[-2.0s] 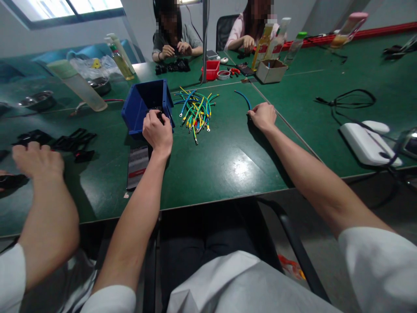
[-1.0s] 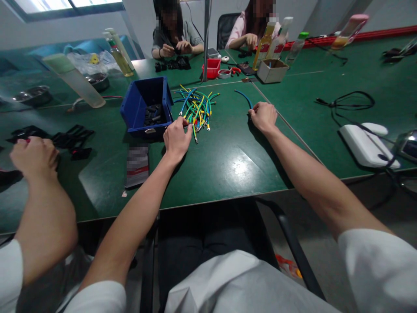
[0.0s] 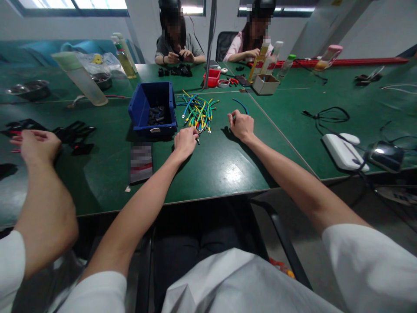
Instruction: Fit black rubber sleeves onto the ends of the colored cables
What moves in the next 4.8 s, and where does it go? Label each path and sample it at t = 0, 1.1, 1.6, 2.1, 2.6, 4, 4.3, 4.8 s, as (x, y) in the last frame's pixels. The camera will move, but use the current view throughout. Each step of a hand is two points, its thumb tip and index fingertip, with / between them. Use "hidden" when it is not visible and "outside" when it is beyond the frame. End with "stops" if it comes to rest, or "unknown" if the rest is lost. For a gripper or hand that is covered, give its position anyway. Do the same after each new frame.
right hand: (230, 116)/(232, 117) (205, 114)/(214, 118) (210, 113)/(212, 118) (210, 111)/(211, 111) (211, 115)/(210, 113) (208, 114)/(208, 114) (207, 114)/(207, 114) (210, 112)/(207, 111)

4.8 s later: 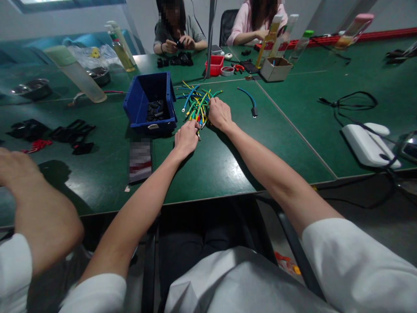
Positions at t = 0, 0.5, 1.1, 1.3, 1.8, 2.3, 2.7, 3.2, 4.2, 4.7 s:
long green-yellow cable: hidden hidden (205, 95) (205, 94) (207, 90) (212, 87) (224, 68) (225, 66) (272, 90) (265, 92)
left hand: (196, 130)/(200, 128) (197, 128)/(200, 129) (198, 129)/(199, 130) (198, 128)/(199, 130) (198, 129)/(199, 130) (198, 129)/(199, 130) (198, 129)/(199, 130) (196, 131)/(199, 128) (203, 127)/(199, 123) (206, 127)/(203, 124)
right hand: (212, 104)/(208, 104) (207, 102)/(211, 97) (211, 97)/(214, 94) (213, 95)/(215, 95) (221, 89)/(220, 93) (231, 85)/(231, 91) (240, 85)/(237, 86) (242, 91)/(233, 96) (235, 107)/(223, 115) (235, 106)/(222, 112)

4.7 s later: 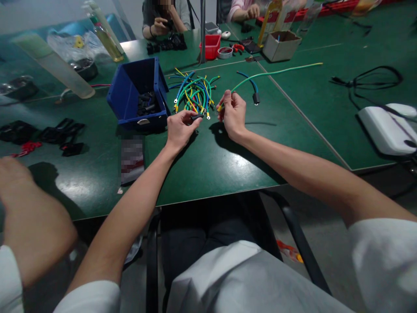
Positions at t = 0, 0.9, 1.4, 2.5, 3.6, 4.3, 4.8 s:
long green-yellow cable: (268, 72) (261, 67) (247, 80) (235, 71) (234, 91) (235, 90) (238, 87)
right hand: (233, 92)/(219, 101) (223, 93)/(220, 96) (210, 103)/(219, 101) (203, 111)/(213, 104) (204, 111)/(215, 110) stops

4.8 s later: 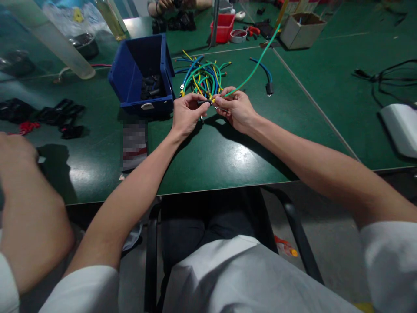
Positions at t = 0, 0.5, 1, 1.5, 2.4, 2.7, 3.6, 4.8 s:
long green-yellow cable: (255, 70) (255, 67) (250, 76) stops
right hand: (213, 98)/(223, 97) (212, 98)/(223, 96) (213, 99)/(222, 97) (212, 99)/(222, 97) (211, 98)/(222, 98) (211, 97)/(222, 99) (210, 99)/(221, 98) (219, 86)/(228, 93)

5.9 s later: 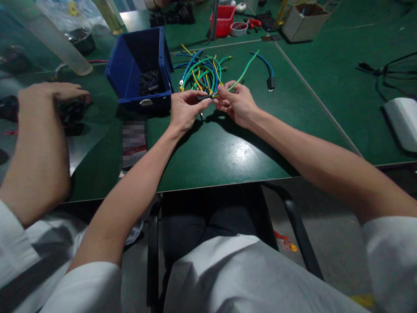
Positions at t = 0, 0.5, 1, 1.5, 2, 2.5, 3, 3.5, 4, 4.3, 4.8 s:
long green-yellow cable: (243, 75) (243, 74) (242, 72) (243, 71) (240, 73) (244, 68) (249, 67) stops

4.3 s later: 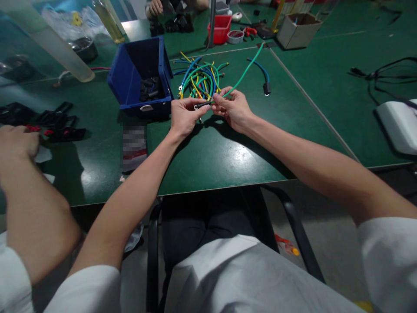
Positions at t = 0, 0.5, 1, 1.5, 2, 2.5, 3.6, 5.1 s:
long green-yellow cable: (244, 74) (244, 74) (243, 74) (245, 72) (246, 73) (246, 73) (246, 61) hidden
left hand: (212, 106)/(207, 103) (212, 106)/(207, 102) (213, 106)/(207, 102) (213, 107)/(206, 104) (213, 102)/(209, 107) (212, 104)/(207, 112) (216, 108)/(209, 118) (206, 119)/(203, 110)
right hand: (212, 92)/(222, 97) (212, 90)/(222, 97) (212, 90)/(223, 97) (213, 89)/(223, 96) (214, 88)/(223, 96) (216, 88)/(222, 94) (206, 98)/(211, 92) unknown

